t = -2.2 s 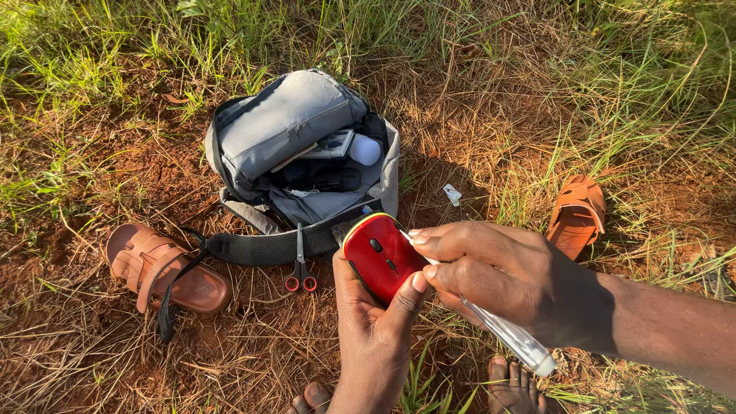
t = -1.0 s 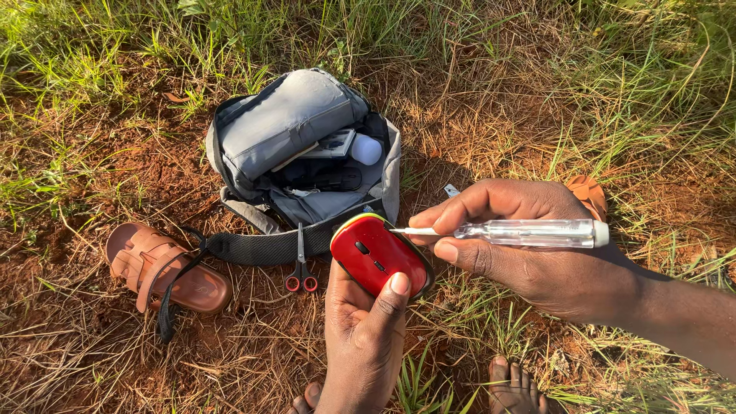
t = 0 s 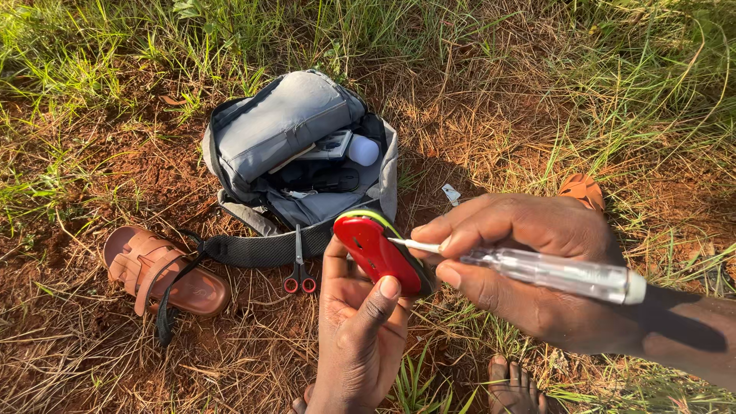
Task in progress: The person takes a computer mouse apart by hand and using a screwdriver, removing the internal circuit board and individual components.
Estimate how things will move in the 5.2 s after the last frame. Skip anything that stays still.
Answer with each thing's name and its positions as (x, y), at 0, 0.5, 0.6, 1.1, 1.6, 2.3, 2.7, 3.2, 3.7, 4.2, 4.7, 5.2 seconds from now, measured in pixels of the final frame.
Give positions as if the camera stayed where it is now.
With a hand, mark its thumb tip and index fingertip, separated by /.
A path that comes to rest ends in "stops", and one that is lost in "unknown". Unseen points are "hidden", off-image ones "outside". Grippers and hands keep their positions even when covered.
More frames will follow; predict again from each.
clear-handled screwdriver: (523, 266) (527, 301) (521, 316) (518, 305) (505, 328) (507, 322) (504, 310) (506, 329) (496, 243) (514, 258) (511, 248) (508, 211)
red mouse top shell with green trim: (376, 252) (356, 247) (355, 245) (350, 253) (349, 256) (346, 260) (342, 264) (375, 276) (368, 278) (368, 267) (378, 275) (390, 274)
black mouse base: (405, 255) (376, 249) (375, 248) (370, 252) (368, 253) (359, 254) (354, 258) (384, 258) (385, 256) (392, 240) (394, 250) (406, 248)
left hand: (390, 279)/(359, 223) (365, 258)/(367, 240) (362, 256)/(367, 240) (376, 271)/(365, 240) (372, 270)/(368, 241) (385, 255)/(375, 245) (385, 267)/(358, 247) (428, 290)/(381, 241) (419, 280)/(367, 254) (405, 282)/(351, 237) (404, 294)/(360, 242) (409, 296)/(369, 239)
right hand: (450, 277)/(447, 256) (441, 295)/(457, 283) (441, 307)/(450, 294) (434, 301)/(449, 292) (425, 308)/(445, 301) (426, 313)/(433, 300) (423, 302)/(442, 292) (417, 302)/(438, 291) (424, 264)/(435, 253) (431, 262)/(445, 252) (434, 262)/(443, 253) (436, 236)/(444, 226)

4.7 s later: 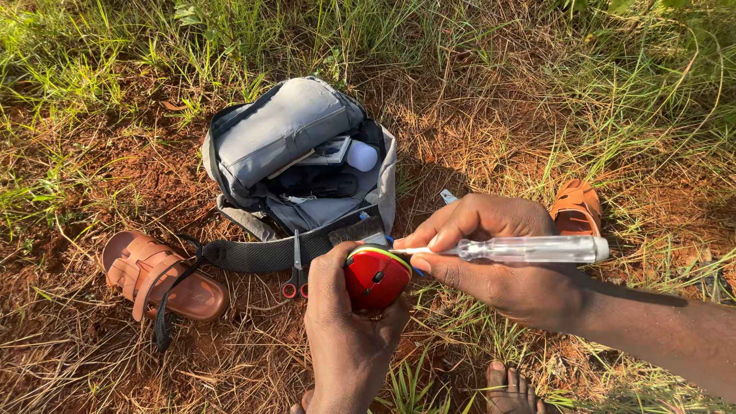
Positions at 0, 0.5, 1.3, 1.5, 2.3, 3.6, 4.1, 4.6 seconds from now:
clear-handled screwdriver: (506, 250) (503, 213) (417, 192) (426, 180) (449, 171) (435, 167) (431, 169) (425, 175)
red mouse top shell with green trim: (376, 277) (387, 276) (373, 233) (367, 215) (313, 225) (317, 208) stops
black mouse base: (391, 252) (403, 250) (394, 241) (397, 223) (392, 213) (374, 220) stops
green mouse circuit board: hidden hidden hidden hidden (390, 207) (373, 214) stops
left hand: (401, 296)/(358, 245) (406, 298)/(367, 241) (380, 269)/(360, 224) (395, 244)/(383, 203) (306, 232)/(311, 221) (346, 225)/(346, 217) (349, 226)/(348, 224) (389, 251)/(355, 186)
right hand: (430, 264)/(439, 254) (432, 238)/(440, 228) (404, 221)/(384, 221) (409, 209)/(393, 219) (429, 190)/(417, 204) (418, 194)/(398, 202) (419, 197)/(398, 205) (415, 202)/(401, 216)

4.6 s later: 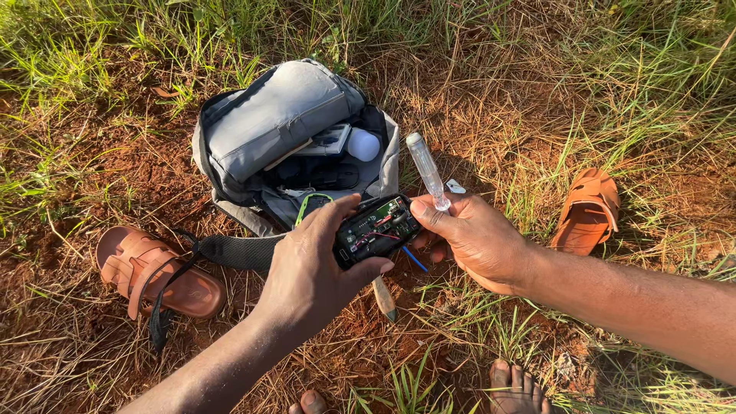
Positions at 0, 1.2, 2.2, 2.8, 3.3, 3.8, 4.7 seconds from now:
clear-handled screwdriver: (430, 178) (506, 195) (493, 167) (475, 165) (475, 168) (470, 172) (473, 163)
black mouse base: (376, 231) (456, 200) (435, 210) (430, 212) (431, 214) (438, 213) (422, 212)
green mouse circuit board: (375, 224) hidden (439, 207) (430, 205) (431, 207) (438, 203) hidden
left hand: (390, 265)/(354, 194) (434, 210)/(456, 199) (427, 227)/(421, 204) (401, 208)/(406, 200) (403, 210)/(407, 201) (439, 270)/(440, 199) (394, 191)/(431, 202)
right hand: (419, 209)/(404, 221) (527, 185)/(524, 192) (487, 196)/(489, 205) (469, 195)/(465, 210) (471, 197)/(470, 212) (467, 201)/(473, 215) (469, 191)/(467, 202)

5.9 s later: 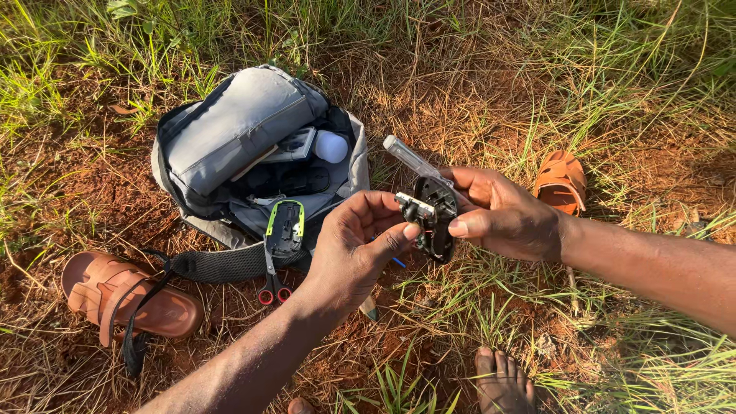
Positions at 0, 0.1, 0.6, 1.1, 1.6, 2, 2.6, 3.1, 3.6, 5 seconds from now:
clear-handled screwdriver: (419, 164) (417, 163) (415, 159) (419, 157) (428, 148) (430, 144) (425, 149) (429, 160) (436, 158) (436, 160)
black mouse base: (437, 220) (437, 220) (438, 215) (438, 217) (435, 210) (438, 207) (430, 209) (414, 214) (362, 202) (359, 205)
green mouse circuit board: (419, 217) (421, 216) (414, 212) (406, 218) (403, 214) (405, 214) (399, 206) (383, 209) (377, 198) hidden
left hand: (411, 231)/(401, 214) (409, 228)/(404, 212) (412, 213)/(401, 203) (388, 212)/(392, 217) (381, 210)/(389, 214) (385, 215)/(391, 219) (400, 214)/(405, 205) (388, 227)/(393, 229) (360, 218)/(392, 202) (358, 209)/(391, 208)
right hand: (454, 228)/(415, 192) (462, 222)/(416, 193) (458, 214)/(417, 190) (466, 201)/(426, 189) (465, 192)/(449, 184) (468, 190)/(451, 181) (460, 192)/(446, 185) (446, 185)/(425, 185) (448, 176)/(431, 183) (448, 181)/(437, 194)

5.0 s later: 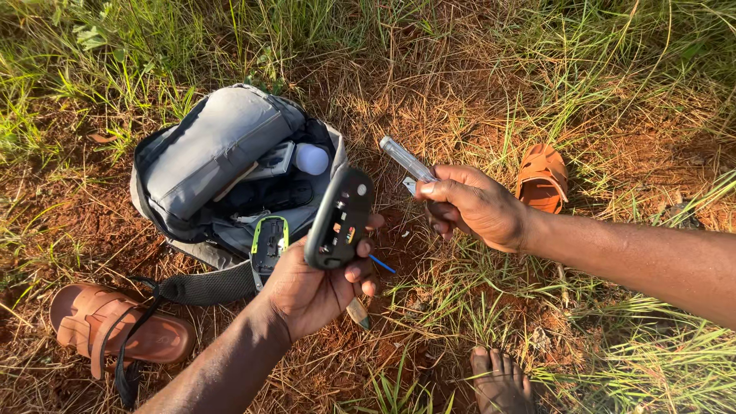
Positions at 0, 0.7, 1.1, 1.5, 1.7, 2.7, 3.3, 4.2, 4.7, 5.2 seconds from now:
clear-handled screwdriver: (415, 167) (415, 167) (430, 144) (414, 203) (417, 206) (445, 155) (420, 176) (404, 198) (398, 202) (411, 252)
black mouse base: (340, 219) (347, 225) (361, 211) (358, 217) (363, 220) (282, 158) (365, 241) (373, 259) (371, 268) (390, 298)
green mouse circuit board: hidden hidden (340, 200) (342, 203) (350, 204) (264, 139) (359, 221) (360, 237) (364, 240) (355, 280)
left hand: (340, 223)/(373, 219) (347, 230)/(386, 226) (333, 205)/(352, 213) (339, 212)/(351, 213) (347, 213)/(357, 214) (240, 143)/(261, 131) (337, 213)/(353, 212) (349, 221)/(361, 219) (373, 236)/(362, 206) (354, 275)/(347, 262)
right hand: (428, 187)/(419, 201) (425, 187)/(417, 199) (433, 174)/(425, 186) (431, 218)/(434, 215) (437, 217)/(439, 215) (423, 179)/(411, 187) (406, 194)/(398, 210) (400, 229)/(398, 226) (399, 232)/(395, 236) (414, 277)/(413, 276)

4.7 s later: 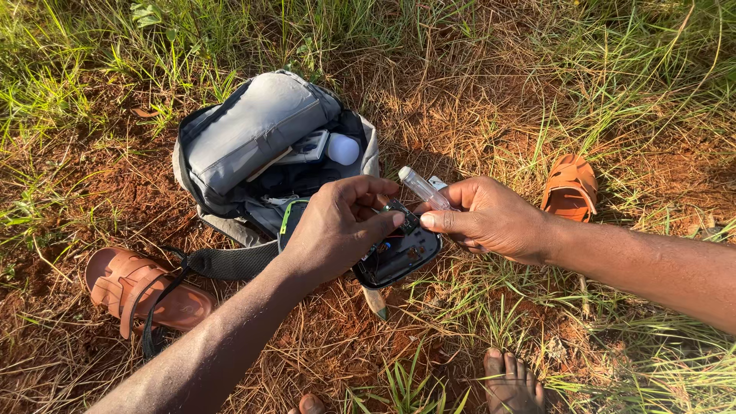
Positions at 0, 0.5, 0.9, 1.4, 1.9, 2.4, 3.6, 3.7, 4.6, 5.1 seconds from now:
clear-handled screwdriver: (428, 192) (433, 244) (433, 295) (423, 265) (423, 262) (422, 256) (423, 244) (423, 243) (424, 215) (424, 217)
black mouse base: (397, 253) (409, 287) (422, 339) (410, 299) (407, 291) (410, 288) (405, 271) (404, 269) (403, 244) (404, 247)
green mouse circuit board: (393, 224) (376, 266) (382, 327) (368, 317) (339, 303) (354, 305) (345, 278) (343, 275) (333, 243) (340, 238)
left hand: (403, 221)/(393, 192) (376, 261)/(369, 249) (375, 316)/(367, 315) (366, 294)/(363, 294) (329, 289)/(324, 287) (342, 291)/(339, 289) (331, 262)/(336, 257) (328, 258)/(333, 253) (329, 238)/(322, 225) (337, 237)/(333, 221)
right hand: (427, 220)/(421, 225) (434, 269)/(433, 268) (435, 312)/(430, 311) (423, 286)/(425, 286) (429, 280)/(435, 284) (429, 275)/(435, 278) (429, 266)/(429, 266) (428, 264)/(428, 263) (427, 237)/(429, 237) (429, 238)/(433, 239)

